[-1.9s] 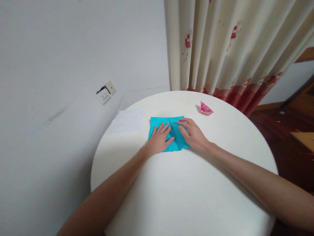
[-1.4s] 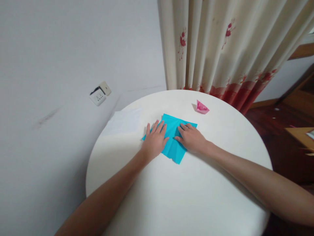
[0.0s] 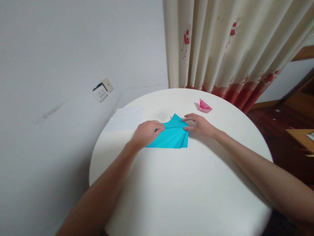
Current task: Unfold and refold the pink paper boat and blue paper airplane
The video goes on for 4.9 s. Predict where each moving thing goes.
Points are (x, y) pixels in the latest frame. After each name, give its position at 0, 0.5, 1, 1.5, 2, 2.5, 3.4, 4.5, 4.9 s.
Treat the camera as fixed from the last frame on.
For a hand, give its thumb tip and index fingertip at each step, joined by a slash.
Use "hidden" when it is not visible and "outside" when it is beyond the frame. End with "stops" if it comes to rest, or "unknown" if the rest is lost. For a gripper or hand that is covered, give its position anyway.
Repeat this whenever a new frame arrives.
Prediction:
blue creased paper sheet: (167, 133) (169, 126) (169, 124) (171, 129) (175, 146) (175, 144) (176, 140) (170, 130) (169, 128)
left hand: (165, 128)/(167, 129) (163, 125)/(165, 125) (158, 120)/(161, 120) (162, 122)/(163, 125) (170, 131)/(173, 127) (183, 144)/(185, 133) (179, 149)/(178, 134) (172, 132)/(170, 121) (170, 130)/(170, 120)
right hand: (184, 127)/(183, 122) (186, 117)/(187, 114) (190, 113)/(190, 110) (191, 110)/(192, 114) (182, 123)/(185, 126) (188, 122)/(183, 119) (180, 129)/(179, 120) (172, 123)/(173, 114) (170, 122)/(168, 114)

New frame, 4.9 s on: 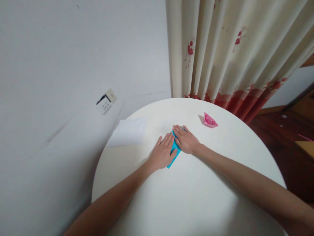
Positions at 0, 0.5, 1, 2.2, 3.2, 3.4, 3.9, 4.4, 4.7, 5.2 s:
blue creased paper sheet: (174, 146) (175, 145) (176, 144) (174, 148) (173, 151) (173, 150) (176, 155) (175, 154) (175, 157) (177, 158)
left hand: (176, 149)/(175, 137) (173, 150)/(173, 137) (174, 151)/(175, 138) (175, 149)/(177, 139) (171, 173)/(174, 155) (172, 174)/(173, 155) (175, 152)/(178, 139) (170, 171)/(175, 155) (176, 178)/(177, 159) (174, 157)/(174, 156)
right hand: (175, 140)/(172, 130) (174, 141)/(172, 130) (182, 129)/(184, 120) (176, 142)/(176, 131) (173, 151)/(170, 139) (176, 142)/(175, 131) (178, 146)/(175, 134) (181, 139)/(180, 129) (185, 138)/(183, 128) (174, 147)/(170, 137)

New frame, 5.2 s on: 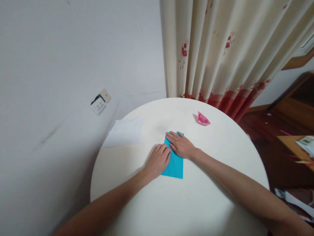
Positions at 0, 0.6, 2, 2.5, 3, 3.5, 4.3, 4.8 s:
blue creased paper sheet: (173, 155) (179, 154) (178, 152) (174, 153) (171, 152) (170, 157) (173, 164) (173, 165)
left hand: (170, 154)/(171, 154) (181, 161)/(177, 145) (170, 147)/(172, 141) (165, 143)/(159, 133) (160, 146)/(152, 128) (168, 152)/(171, 143) (173, 157)/(173, 144) (174, 158)/(175, 144)
right hand: (170, 145)/(166, 136) (181, 132)/(179, 127) (187, 139)/(183, 132) (177, 161)/(167, 146) (175, 157)/(169, 149) (174, 165)/(167, 156) (188, 138)/(187, 136) (185, 142)/(185, 135)

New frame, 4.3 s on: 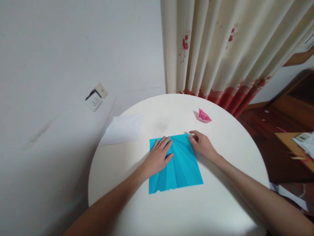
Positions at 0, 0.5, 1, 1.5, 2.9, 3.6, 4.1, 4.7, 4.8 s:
right hand: (189, 136)/(188, 133) (186, 139)/(186, 132) (185, 144)/(181, 132) (178, 159)/(173, 150) (180, 155)/(174, 142) (174, 155)/(171, 142) (182, 145)/(179, 135) (182, 144)/(180, 134) (179, 148)/(179, 136)

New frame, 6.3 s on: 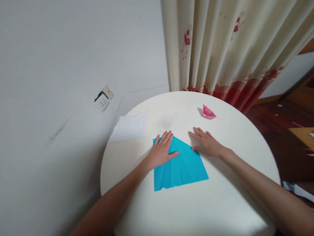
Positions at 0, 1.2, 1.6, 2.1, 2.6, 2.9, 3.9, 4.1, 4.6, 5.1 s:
right hand: (193, 148)/(189, 132) (184, 150)/(176, 142) (183, 151)/(178, 139) unknown

